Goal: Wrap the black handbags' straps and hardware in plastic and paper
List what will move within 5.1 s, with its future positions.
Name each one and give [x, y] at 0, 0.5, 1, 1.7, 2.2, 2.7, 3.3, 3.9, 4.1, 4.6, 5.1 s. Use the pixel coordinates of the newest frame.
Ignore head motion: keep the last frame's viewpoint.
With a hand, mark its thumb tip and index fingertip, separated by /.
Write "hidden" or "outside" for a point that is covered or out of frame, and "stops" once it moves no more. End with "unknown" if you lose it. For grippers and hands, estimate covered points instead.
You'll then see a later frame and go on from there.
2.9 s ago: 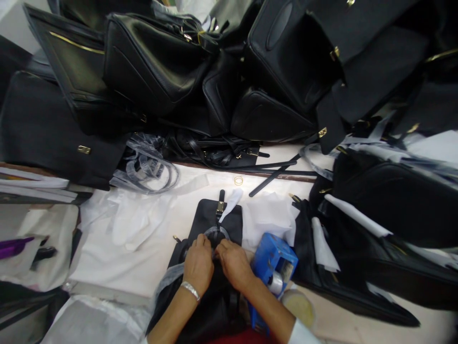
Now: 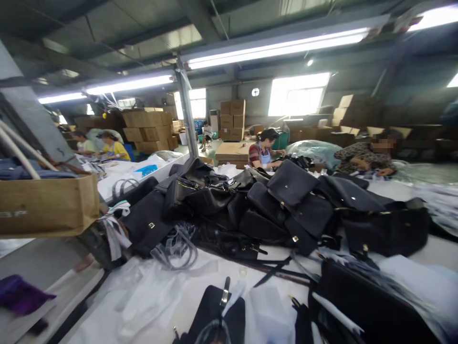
clear plastic strap sleeve: hidden [216, 253] [235, 241] [244, 242] [244, 236] stops

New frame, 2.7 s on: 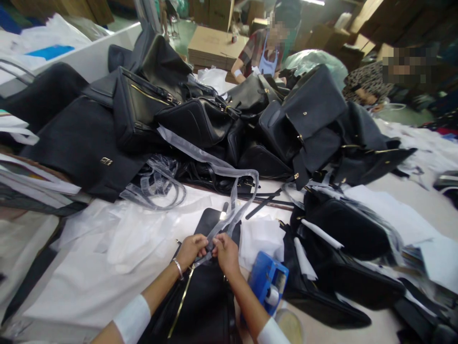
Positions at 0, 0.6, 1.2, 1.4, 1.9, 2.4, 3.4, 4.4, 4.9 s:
black handbag with gold zipper: [202, 289] [202, 289] [202, 289] [202, 290] [201, 291] [205, 277] [212, 266] [212, 255] [205, 258]
clear plastic strap sleeve: [234, 193] [232, 193] [230, 193] [229, 193] [228, 193] [228, 191] [231, 190] [231, 199] [234, 219]
left hand: [208, 241]/[208, 246] [204, 242]/[203, 247] [203, 247]/[203, 253] [201, 246]/[202, 252] [199, 248]/[202, 250] [201, 249]/[202, 252] [217, 234]/[217, 242] [223, 224]/[224, 232] [224, 244]/[223, 238]
right hand: [216, 239]/[214, 241] [214, 247]/[212, 247] [214, 249]/[211, 245] [209, 247]/[207, 249] [211, 249]/[207, 252] [208, 248]/[207, 254] [228, 216]/[218, 218] [211, 264]/[203, 251] [227, 226]/[216, 230]

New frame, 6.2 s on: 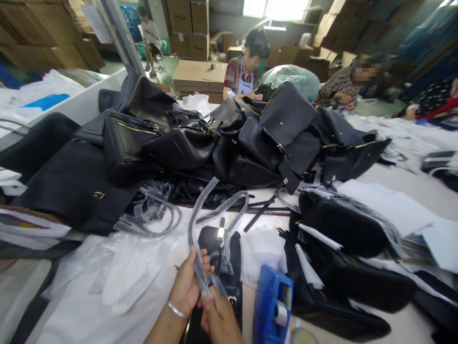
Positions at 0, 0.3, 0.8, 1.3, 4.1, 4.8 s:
black handbag with gold zipper: [209, 301] [208, 299] [204, 311] [205, 300] [210, 292] [210, 296]
clear plastic strap sleeve: [245, 196] [245, 196] [245, 196] [245, 196] [257, 240] [247, 234]
clear plastic strap sleeve: [192, 229] [198, 228] [202, 198] [216, 175] [221, 181] [221, 181]
left hand: [198, 247]/[206, 252] [209, 254]/[213, 263] [211, 201]/[228, 212] [220, 190]/[220, 190] [245, 254]/[244, 263] [230, 252]/[234, 260]
right hand: [206, 296]/[197, 307] [210, 287]/[198, 299] [210, 260]/[208, 267] unknown

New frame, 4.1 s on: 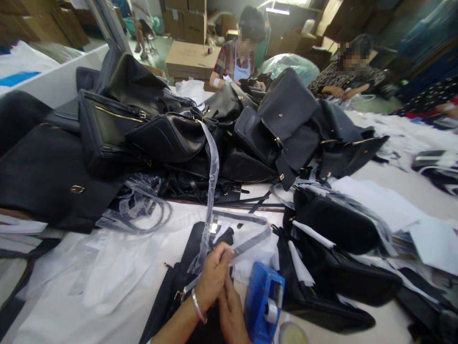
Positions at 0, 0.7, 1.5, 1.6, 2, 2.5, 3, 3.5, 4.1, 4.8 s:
black handbag with gold zipper: [197, 296] [197, 298] [198, 300] [199, 302] [200, 305] [199, 303] [200, 307] [200, 302] [203, 301] [202, 305]
clear plastic strap sleeve: [250, 241] [239, 233] [233, 225] [235, 224] [234, 212] [228, 208] [221, 203] [229, 215] [237, 234] [237, 235]
left hand: [236, 254]/[235, 263] [221, 251]/[225, 259] [222, 261]/[230, 262] [223, 260]/[231, 259] [227, 234]/[237, 238] [224, 229]/[229, 234] [215, 224]/[220, 229] [218, 237]/[222, 245] [211, 267]/[215, 267] [205, 275]/[211, 274]

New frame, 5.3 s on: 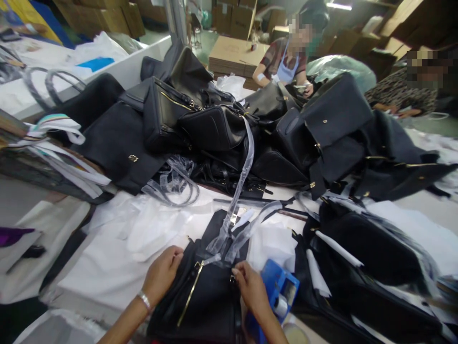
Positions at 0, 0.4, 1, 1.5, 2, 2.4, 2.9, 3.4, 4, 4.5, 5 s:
black handbag with gold zipper: [206, 285] [221, 284] [213, 292] [215, 283] [215, 283] [215, 283] [215, 283] [205, 297] [192, 318] [193, 316] [194, 314]
small white wrapping paper sheet: hidden hidden [266, 258] [274, 250] [277, 240] [289, 236] [177, 266] [163, 274] [181, 297] [180, 306] [182, 302]
left hand: [182, 257]/[184, 256] [177, 304]/[179, 292] [170, 300]/[175, 292] [261, 258]/[268, 242] [273, 242]/[271, 224] [263, 240]/[264, 224] [178, 266]/[183, 255] [155, 290]/[169, 271] [170, 319]/[189, 305] [174, 315]/[191, 300] [175, 307]/[192, 293]
right hand: [237, 269]/[236, 272] [227, 288]/[227, 286] [286, 271]/[282, 254] [283, 267]/[280, 265] [290, 239]/[292, 238] [317, 233]/[314, 234] [217, 257]/[216, 255] [198, 288]/[200, 280] [186, 292]/[181, 290] [190, 289]/[186, 288] [190, 287]/[189, 279]

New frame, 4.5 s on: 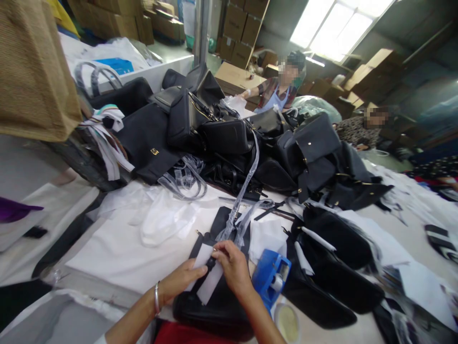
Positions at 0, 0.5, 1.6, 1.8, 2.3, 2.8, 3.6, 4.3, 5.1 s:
black handbag with gold zipper: [213, 282] [214, 280] [215, 277] [215, 278] [216, 277] [216, 276] [216, 273] [230, 272] [230, 279]
small white wrapping paper sheet: [207, 269] [209, 266] [206, 263] [207, 264] [214, 260] [217, 254] [225, 268] [226, 274] [223, 271]
left hand: [209, 269]/[217, 262] [210, 262]/[218, 258] [210, 254]/[216, 263] [212, 255]/[215, 265] [218, 265]/[218, 257] [218, 253]/[222, 255] [219, 273]/[228, 265] [237, 276]/[231, 268] [237, 272]/[227, 263]
right hand: [218, 253]/[215, 252] [217, 252]/[216, 247] [217, 255]/[212, 252] [218, 252]/[215, 255] [220, 250]/[220, 259] [223, 248]/[222, 257] [227, 262]/[228, 264] [239, 268]/[232, 267] [285, 314]/[279, 324]

